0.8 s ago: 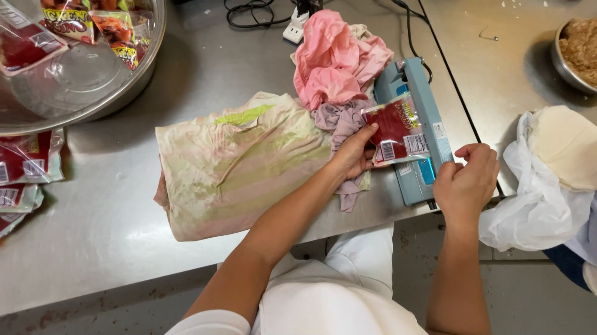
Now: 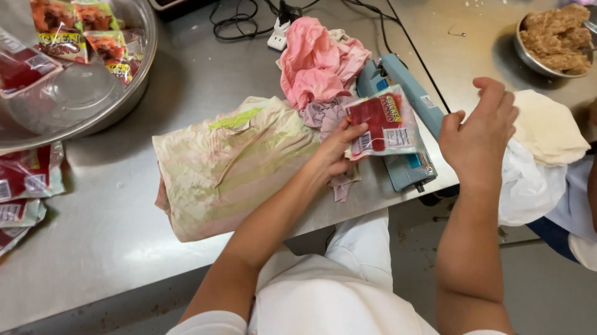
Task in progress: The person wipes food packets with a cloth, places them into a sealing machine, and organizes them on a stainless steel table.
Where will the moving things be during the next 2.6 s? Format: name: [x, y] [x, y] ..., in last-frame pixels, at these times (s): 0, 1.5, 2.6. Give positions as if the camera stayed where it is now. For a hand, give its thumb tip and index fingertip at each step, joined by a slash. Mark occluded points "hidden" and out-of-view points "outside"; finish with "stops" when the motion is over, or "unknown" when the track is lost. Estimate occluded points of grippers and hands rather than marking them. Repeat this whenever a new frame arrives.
red food packet: [383, 124] [296, 168] [284, 174]
lilac wiping cloth: [326, 121] [289, 163] [303, 142]
left hand: [367, 128]/[362, 120] [251, 191]/[251, 193] [252, 190]/[251, 191]
right hand: [465, 119]/[477, 89] [260, 199]/[258, 178] [277, 147]/[275, 133]

